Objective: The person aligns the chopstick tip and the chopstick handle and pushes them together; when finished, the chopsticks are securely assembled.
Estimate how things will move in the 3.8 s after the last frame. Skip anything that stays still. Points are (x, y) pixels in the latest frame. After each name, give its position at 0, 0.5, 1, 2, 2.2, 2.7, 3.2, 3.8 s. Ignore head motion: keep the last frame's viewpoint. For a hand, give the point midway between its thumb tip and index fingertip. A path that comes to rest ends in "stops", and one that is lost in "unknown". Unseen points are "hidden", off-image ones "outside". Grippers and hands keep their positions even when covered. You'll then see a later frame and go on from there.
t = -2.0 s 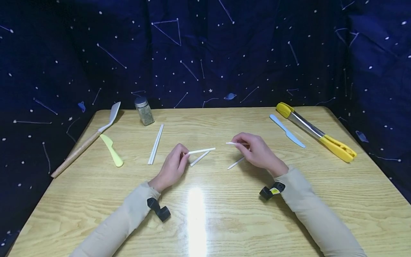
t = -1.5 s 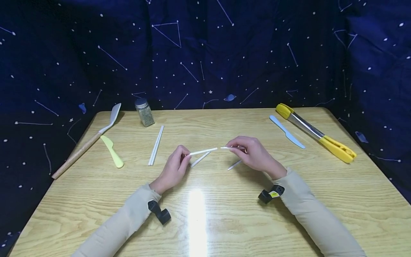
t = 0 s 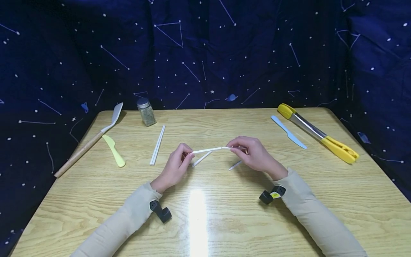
white chopstick handle: (207, 150) (207, 151) (209, 155) (208, 156) (208, 156) (207, 173) (209, 188) (209, 185)
white chopstick tip: (234, 148) (234, 149) (234, 152) (233, 152) (233, 153) (228, 159) (221, 169) (219, 163)
left hand: (198, 153) (198, 154) (200, 156) (200, 160) (200, 160) (209, 172) (218, 182) (215, 183)
right hand: (233, 148) (234, 150) (234, 154) (234, 154) (233, 154) (230, 159) (227, 166) (226, 154)

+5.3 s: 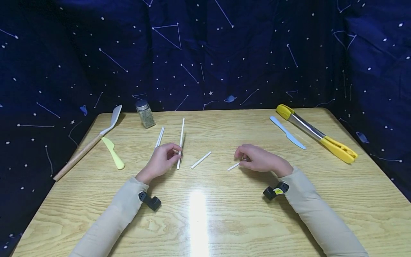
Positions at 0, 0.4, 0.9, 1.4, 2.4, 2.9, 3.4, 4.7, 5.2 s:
white chopstick tip: (183, 128) (179, 130) (186, 138) (182, 138) stops
white chopstick tip: (236, 165) (236, 165) (236, 165) (236, 165) (236, 164) (236, 164) (235, 164) (233, 150) (231, 151)
left hand: (186, 153) (183, 153) (183, 156) (184, 157) (189, 156) (197, 166) (196, 168) (200, 162) (199, 161)
right hand: (242, 161) (242, 161) (242, 160) (243, 162) (242, 163) (241, 164) (241, 164) (236, 151) (235, 152)

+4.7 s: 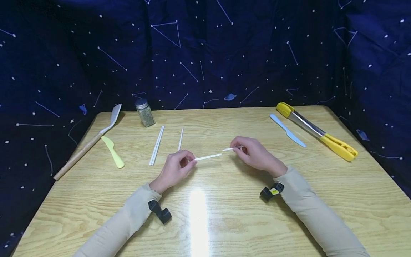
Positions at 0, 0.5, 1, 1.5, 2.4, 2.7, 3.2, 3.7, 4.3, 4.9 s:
left hand: (200, 161) (199, 160) (199, 160) (200, 162) (201, 163) (203, 164) (203, 166) (203, 165) (203, 166) (205, 169)

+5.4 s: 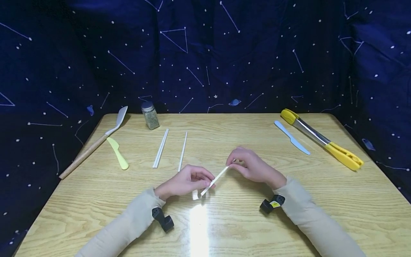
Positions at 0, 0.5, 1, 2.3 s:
white chopstick handle: (210, 185) (209, 187) (202, 173) (188, 152)
white chopstick tip: (227, 168) (223, 158) (210, 144) (192, 133)
left hand: (216, 182) (217, 183) (208, 171) (194, 158)
right hand: (232, 167) (230, 154) (232, 155) (268, 145)

